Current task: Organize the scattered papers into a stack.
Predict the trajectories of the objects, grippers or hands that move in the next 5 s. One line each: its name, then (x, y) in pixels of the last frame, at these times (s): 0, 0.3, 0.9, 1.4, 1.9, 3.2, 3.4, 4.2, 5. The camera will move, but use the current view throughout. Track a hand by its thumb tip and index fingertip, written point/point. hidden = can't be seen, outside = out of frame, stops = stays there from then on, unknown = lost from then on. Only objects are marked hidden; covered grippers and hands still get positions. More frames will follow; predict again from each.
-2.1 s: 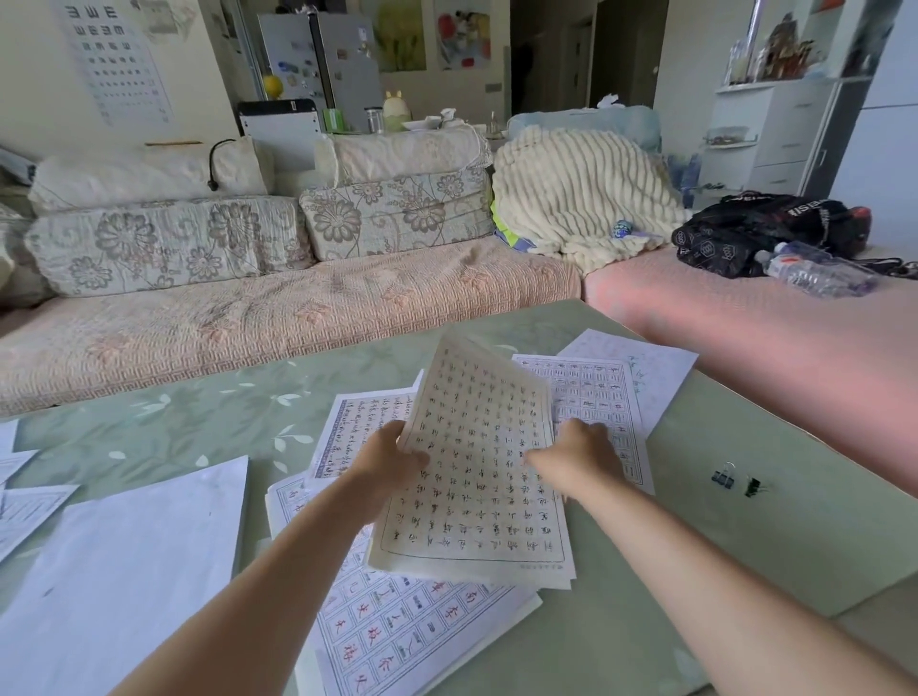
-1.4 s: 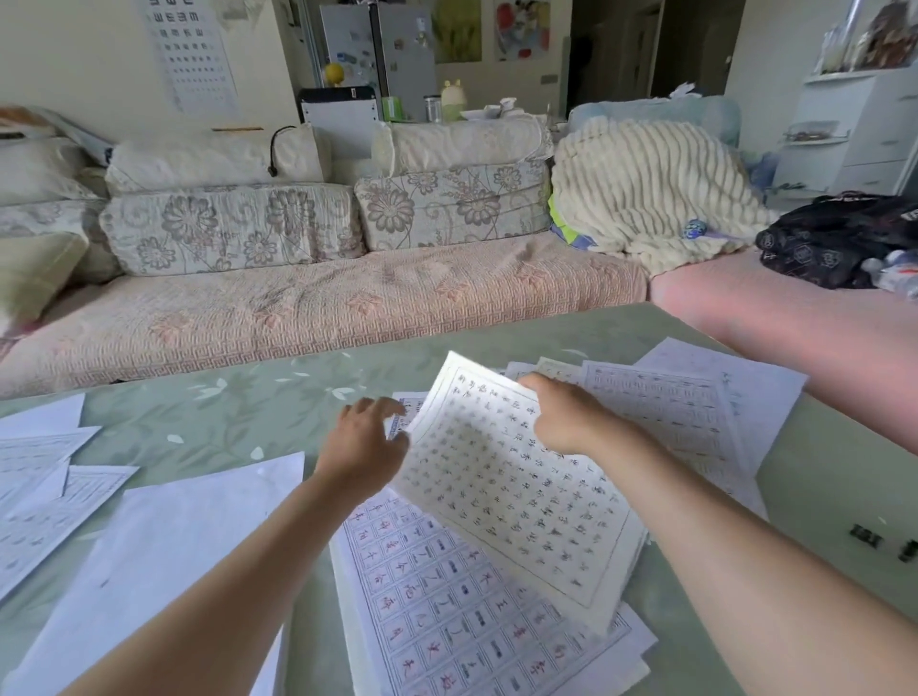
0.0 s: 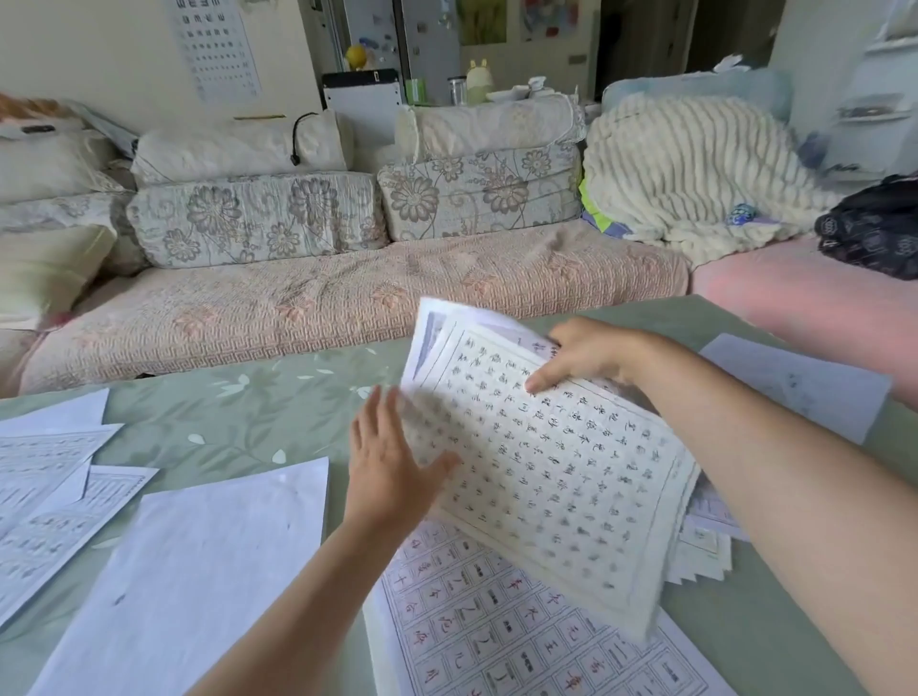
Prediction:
cream calligraphy sheets: (545, 474) (559, 519) (537, 572) (492, 571) (504, 485) (485, 446) (406, 476) (251, 608) (200, 571)
white bordered practice sheet: (452, 319) (517, 320) hidden hidden hidden hidden hidden hidden hidden
grid worksheets with large red characters: (495, 631) (495, 631) (495, 631) outside outside hidden hidden hidden hidden
left hand: (458, 452)/(390, 381) (462, 464)/(441, 468) (433, 487)/(421, 493) (400, 588)/(380, 547) (427, 511)/(396, 521) (365, 456)/(360, 451) (271, 477)/(270, 483) (59, 635)/(63, 640) (470, 483)/(455, 437)
right hand: (530, 395)/(536, 374) (552, 429)/(574, 410) (593, 567)/(587, 535) (550, 594)/(563, 556) (584, 534)/(582, 493) (606, 448)/(590, 405) (500, 468)/(497, 424) (301, 577)/(326, 558) (593, 495)/(597, 448)

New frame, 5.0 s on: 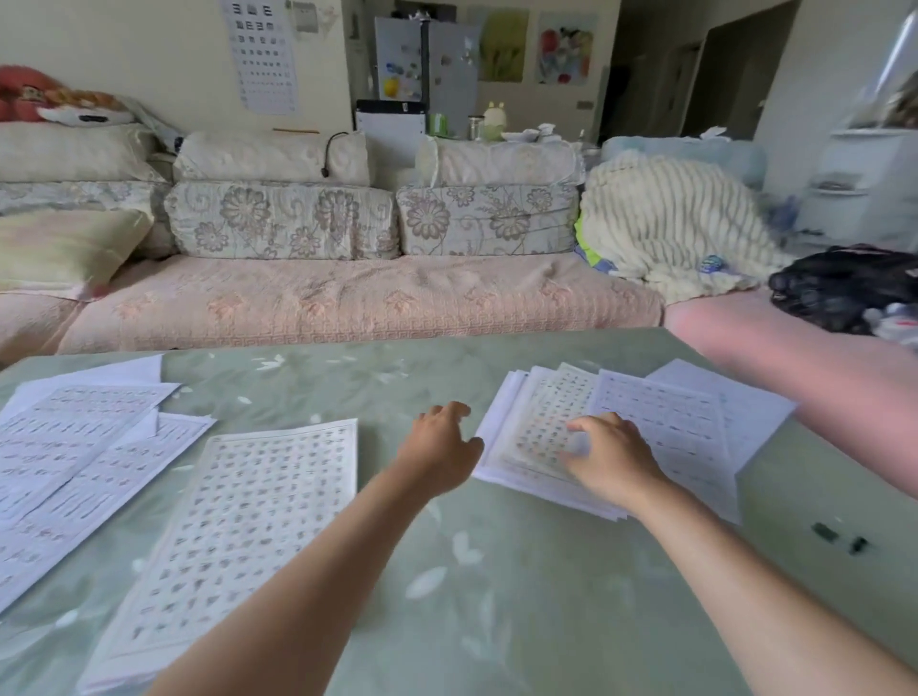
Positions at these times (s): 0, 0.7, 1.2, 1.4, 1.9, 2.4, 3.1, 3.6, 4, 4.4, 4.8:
worksheet with rows of red characters: (667, 438) (590, 438) (571, 458) (559, 471) (503, 511) (523, 511) (562, 504) (614, 494) (616, 500) (599, 487) (578, 490)
white sheet with faint colored writing: (734, 405) (734, 405) (734, 405) (734, 405) (647, 428) (625, 432) (648, 398) (648, 398) (662, 391) (638, 358) (601, 345)
bundle of cream and white practice sheets: (538, 428) (534, 409) (547, 382) (571, 366) (519, 516) stops
left hand: (476, 436)/(466, 406) (533, 436)/(510, 421) (540, 462)/(531, 459) (511, 464)/(508, 444) (474, 459)/(446, 409) (557, 483)/(539, 435) (518, 446)/(494, 419) (561, 436)/(533, 428) (592, 430)/(560, 426) (557, 434)/(550, 423) (529, 413)/(511, 429)
right hand: (561, 454)/(568, 425) (592, 475)/(603, 436) (593, 490)/(589, 453) (595, 474)/(587, 445) (588, 467)/(600, 436) (622, 475)/(595, 460) (612, 486)/(617, 443) (648, 452)/(653, 440) (638, 455)/(645, 439) (634, 448)/(662, 417) (619, 458)/(626, 448)

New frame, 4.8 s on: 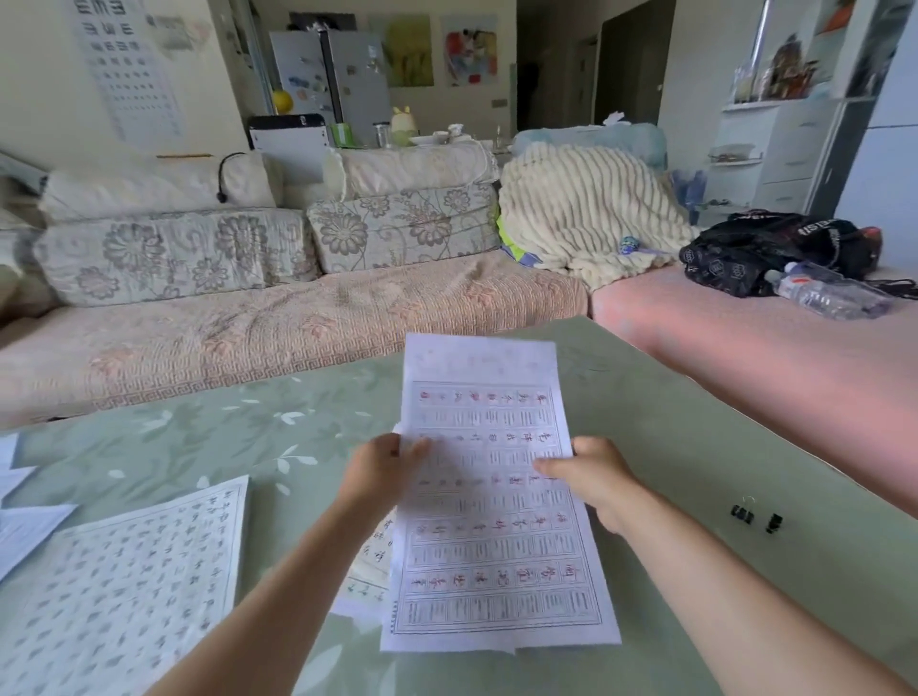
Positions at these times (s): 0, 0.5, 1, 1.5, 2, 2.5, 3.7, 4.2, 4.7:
worksheet with rows of red characters: (491, 517) (499, 518) (498, 526) (481, 525) (492, 529) (473, 490) (310, 444) (50, 671) (39, 687)
white sheet with faint colored writing: (480, 359) (564, 403) hidden hidden hidden hidden hidden hidden hidden
bundle of cream and white practice sheets: (369, 574) (385, 542) (372, 571) (349, 591) (378, 566) (360, 568) hidden hidden hidden
left hand: (430, 440)/(416, 459) (418, 478)/(392, 480) (436, 500)/(428, 490) (397, 496)/(408, 481) (420, 480)/(403, 487) (399, 475)/(408, 451) (258, 428)/(248, 424) outside/(13, 641) (7, 643)/outside
right hand: (533, 472)/(540, 459) (552, 474)/(570, 487) (541, 463)/(570, 482) (524, 480)/(533, 468) (535, 480)/(547, 482) (508, 444)/(534, 432) (414, 429)/(411, 401) (213, 564)/(225, 539) (208, 592)/(218, 593)

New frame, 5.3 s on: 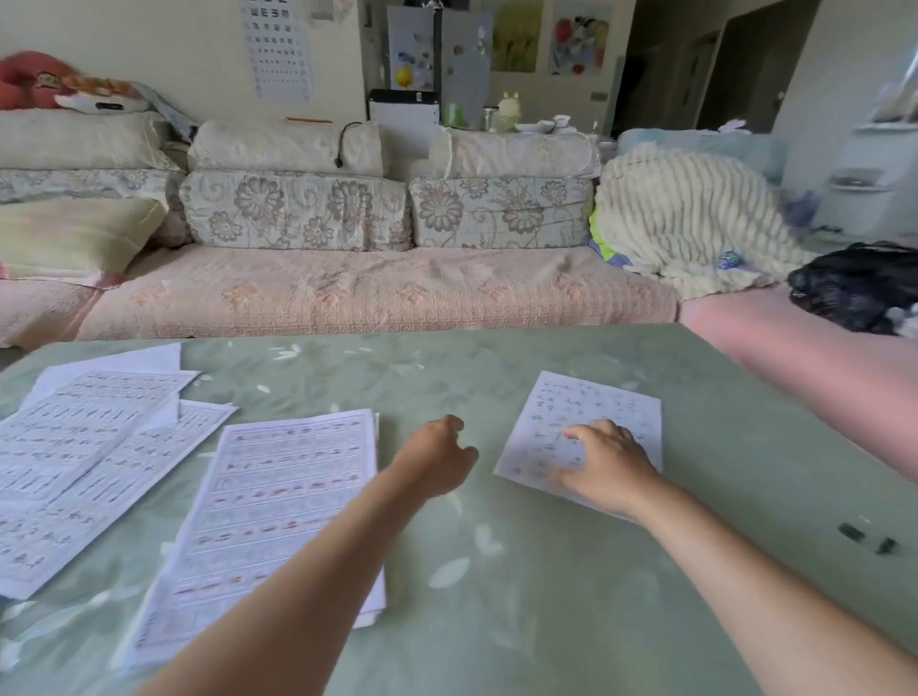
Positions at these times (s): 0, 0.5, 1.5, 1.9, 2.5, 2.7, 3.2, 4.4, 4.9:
white sheet with green handwriting: (581, 438) (606, 435) (427, 442) (297, 511) (301, 485) stops
printed vocabulary worksheet: (79, 428) (79, 428) (79, 428) (79, 428) (79, 428) (79, 428) (79, 428) (110, 424) (124, 418)
printed vocabulary worksheet: (115, 485) (115, 485) (115, 485) (115, 485) (115, 485) (115, 485) (161, 454) (119, 497) (122, 516)
left hand: (473, 447)/(458, 420) (547, 446)/(527, 446) (359, 461)/(358, 456) (239, 538)/(190, 487) (63, 543)/(59, 505) outside outside outside/(1, 542) outside
right hand: (545, 471)/(566, 428) (586, 496)/(614, 439) (465, 439)/(470, 428) (331, 498)/(378, 456) (128, 524)/(148, 487) outside/(10, 532) outside outside/(7, 506) (29, 489)/(45, 476)

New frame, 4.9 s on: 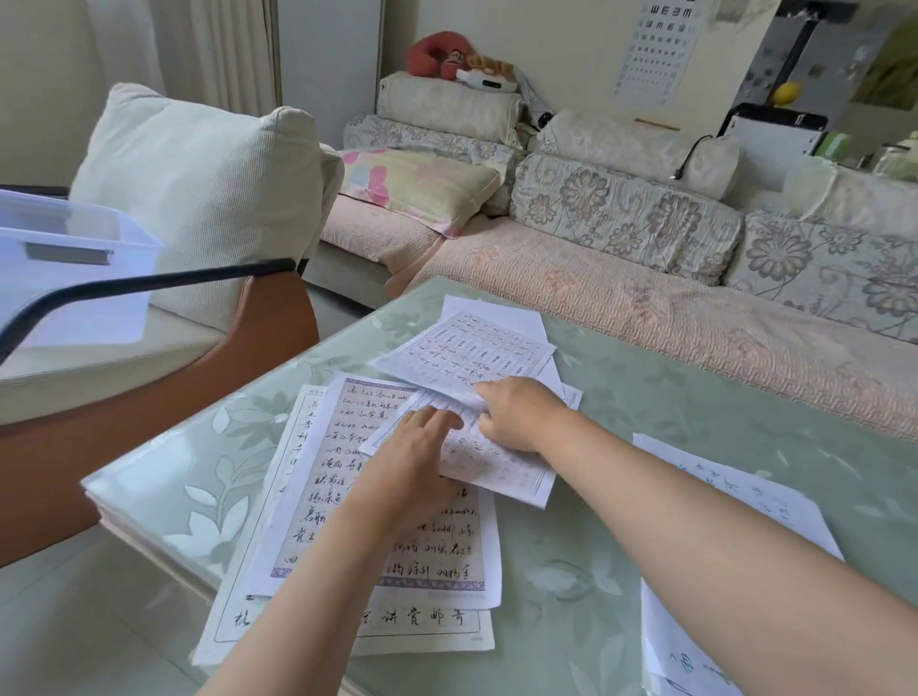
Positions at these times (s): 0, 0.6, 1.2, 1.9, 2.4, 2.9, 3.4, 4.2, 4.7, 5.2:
printed vocabulary worksheet: (462, 359) (456, 405) (472, 482) (455, 542) (450, 532) (441, 526) (467, 545) (457, 591) hidden hidden
printed vocabulary worksheet: (488, 459) (563, 427) (586, 545) (594, 600) (586, 596) (570, 595) (603, 606) hidden hidden hidden
blank white sheet: (502, 319) (502, 319) (502, 319) (502, 319) (454, 358) (523, 368) (484, 414) (446, 466) (425, 497) (391, 508)
purple-bordered handwriting sheets: (366, 509) (366, 509) (366, 509) (366, 509) (366, 509) (366, 509) (366, 509) (366, 509) (366, 509) (498, 594)
left hand: (436, 473)/(462, 422) (459, 449)/(487, 439) (439, 454)/(405, 414) (398, 475)/(391, 476) (382, 464)/(394, 433) (389, 449)/(379, 450) (368, 419)/(379, 466) (366, 428)/(373, 415) (331, 441)/(315, 451) (340, 490)/(307, 455)
right hand: (485, 416)/(493, 409) (570, 420)/(566, 453) (570, 506)/(562, 483) (581, 436)/(585, 443) (513, 386)/(514, 380) (567, 348)/(572, 347) (547, 435)/(544, 438) (487, 441)/(503, 426) (481, 471)/(494, 462) (470, 466)/(483, 449)

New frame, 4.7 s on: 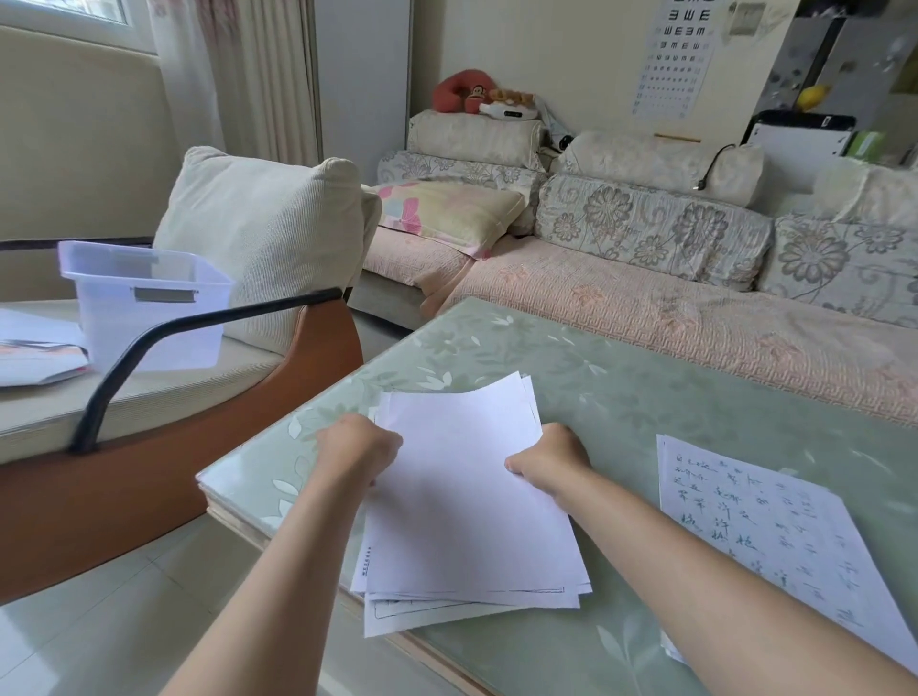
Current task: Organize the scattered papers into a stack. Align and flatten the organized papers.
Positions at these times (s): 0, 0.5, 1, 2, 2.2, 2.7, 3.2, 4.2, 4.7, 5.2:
blank white sheet: (466, 495) (440, 506) (399, 533) (551, 475) (689, 499) (782, 595) (895, 648) outside stops
purple-bordered handwriting sheets: (423, 611) (531, 567) (440, 410) (562, 306) (688, 343) (796, 467) (893, 500) hidden hidden hidden
left hand: (386, 442)/(373, 451) (396, 482)/(366, 455) (334, 562)/(291, 553) (503, 458)/(495, 414) (613, 473)/(611, 453) (688, 538)/(657, 505) (824, 580)/(755, 523) outside outside outside
right hand: (515, 468)/(526, 460) (505, 462)/(516, 449) (462, 502)/(477, 466) (602, 450)/(594, 435) (729, 470)/(720, 455) (874, 601)/(888, 606) outside outside outside outside

